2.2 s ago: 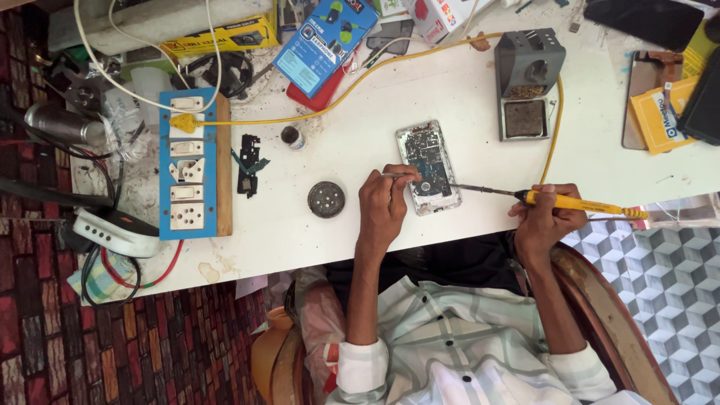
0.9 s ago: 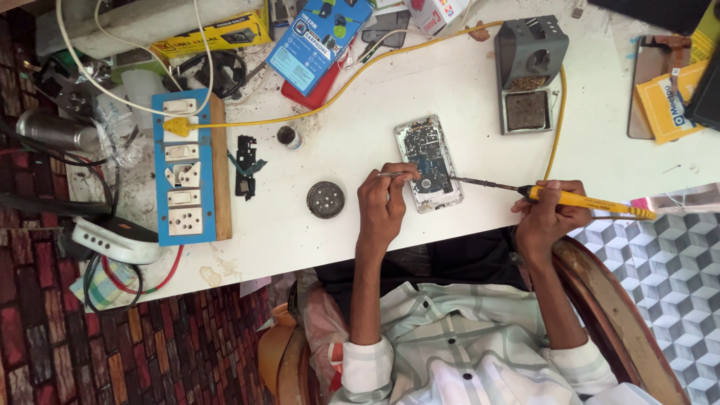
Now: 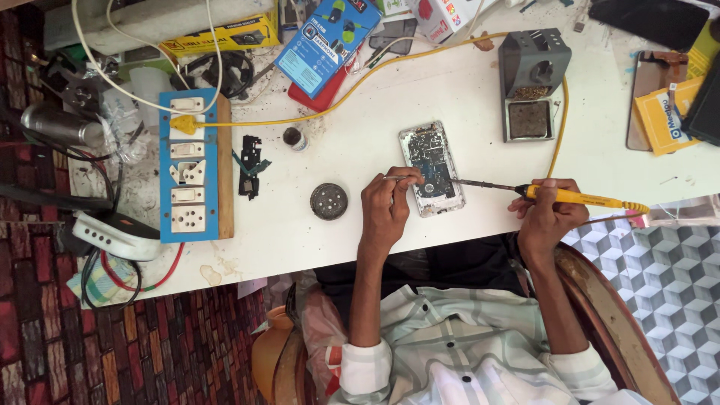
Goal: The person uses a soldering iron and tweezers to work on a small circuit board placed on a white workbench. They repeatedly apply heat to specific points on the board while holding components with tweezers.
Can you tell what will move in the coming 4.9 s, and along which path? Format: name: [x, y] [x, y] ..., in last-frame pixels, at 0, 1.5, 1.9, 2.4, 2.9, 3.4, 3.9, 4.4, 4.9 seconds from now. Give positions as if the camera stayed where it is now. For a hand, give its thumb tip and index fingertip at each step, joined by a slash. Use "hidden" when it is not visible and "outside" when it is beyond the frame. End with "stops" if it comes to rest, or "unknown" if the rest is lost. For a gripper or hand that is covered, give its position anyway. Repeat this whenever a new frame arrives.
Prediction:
yellow soldering iron: [544, 194] [543, 210] [543, 219] [541, 220] [540, 221] [544, 218] [545, 215] [545, 210] [547, 208]
right hand: [549, 181]/[538, 189] [548, 196]/[540, 202] [544, 207]/[540, 210] [542, 206]/[538, 211] [543, 206]/[536, 210] [548, 202]/[542, 208] [551, 198]/[541, 206] stops

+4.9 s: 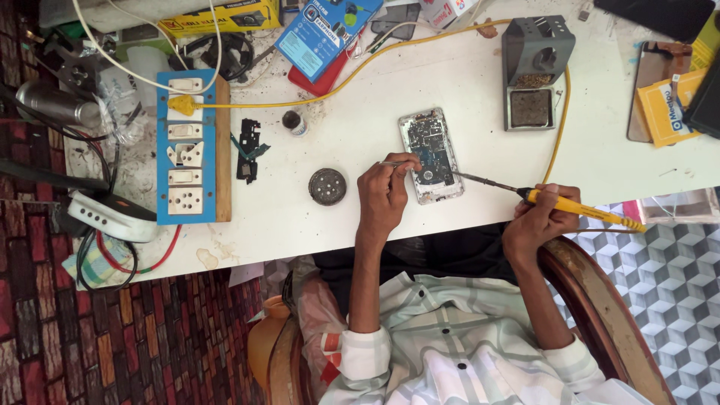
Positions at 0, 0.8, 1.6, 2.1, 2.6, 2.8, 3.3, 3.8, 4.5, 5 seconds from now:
yellow soldering iron: [547, 199] [539, 200] [565, 180] [567, 181] [569, 182] [569, 180] [570, 185] [568, 182] [564, 186] [570, 177]
metal tweezers: [397, 164] [398, 165] [378, 150] [412, 139] [405, 133] [408, 123] [405, 111] [398, 141] [386, 173] [413, 174]
opened phone with exposed circuit board: [431, 155] [431, 155] [431, 155] [431, 155] [431, 155] [431, 155] [430, 157] [431, 171] [419, 185] [419, 173]
left hand: [405, 160]/[406, 172] [406, 160]/[407, 172] [395, 156]/[405, 152] [438, 169]/[416, 166] [433, 172]/[410, 165] [434, 169]/[408, 152] [438, 146]/[391, 103] [424, 198]/[388, 130] [415, 207]/[379, 162] [428, 198]/[397, 170]
right hand: [554, 185]/[541, 194] [543, 186]/[534, 195] [586, 169]/[576, 172] [587, 169]/[578, 174] [586, 168]/[578, 173] [584, 169]/[576, 173] [586, 170]/[579, 174] [589, 171]/[581, 177] [584, 177]/[577, 183] [590, 165]/[576, 177]

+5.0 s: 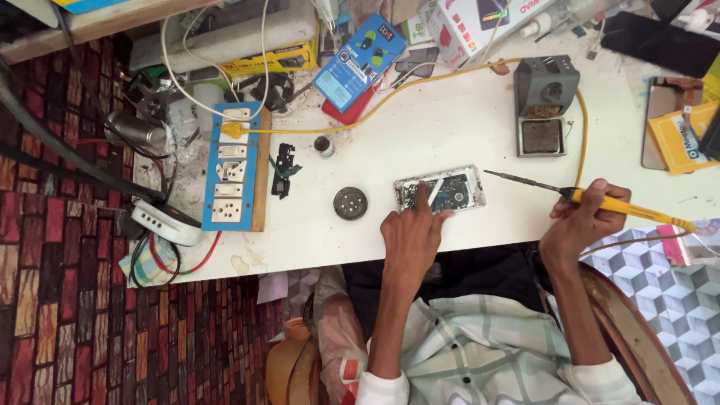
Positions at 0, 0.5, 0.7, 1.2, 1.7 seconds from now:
yellow soldering iron: [585, 197] [562, 200] [554, 196] [561, 197] [565, 196]
metal tweezers: [434, 192] [378, 183] [375, 179] [405, 179] [399, 179]
left hand: [449, 214]/[420, 190] [374, 174]/[392, 170] [380, 174]/[397, 168] [414, 177]/[424, 168] [412, 176]/[420, 181]
right hand: [602, 184]/[591, 197] [570, 181]/[566, 196] [561, 176]/[559, 191] [569, 177]/[567, 192] [579, 177]/[568, 192]

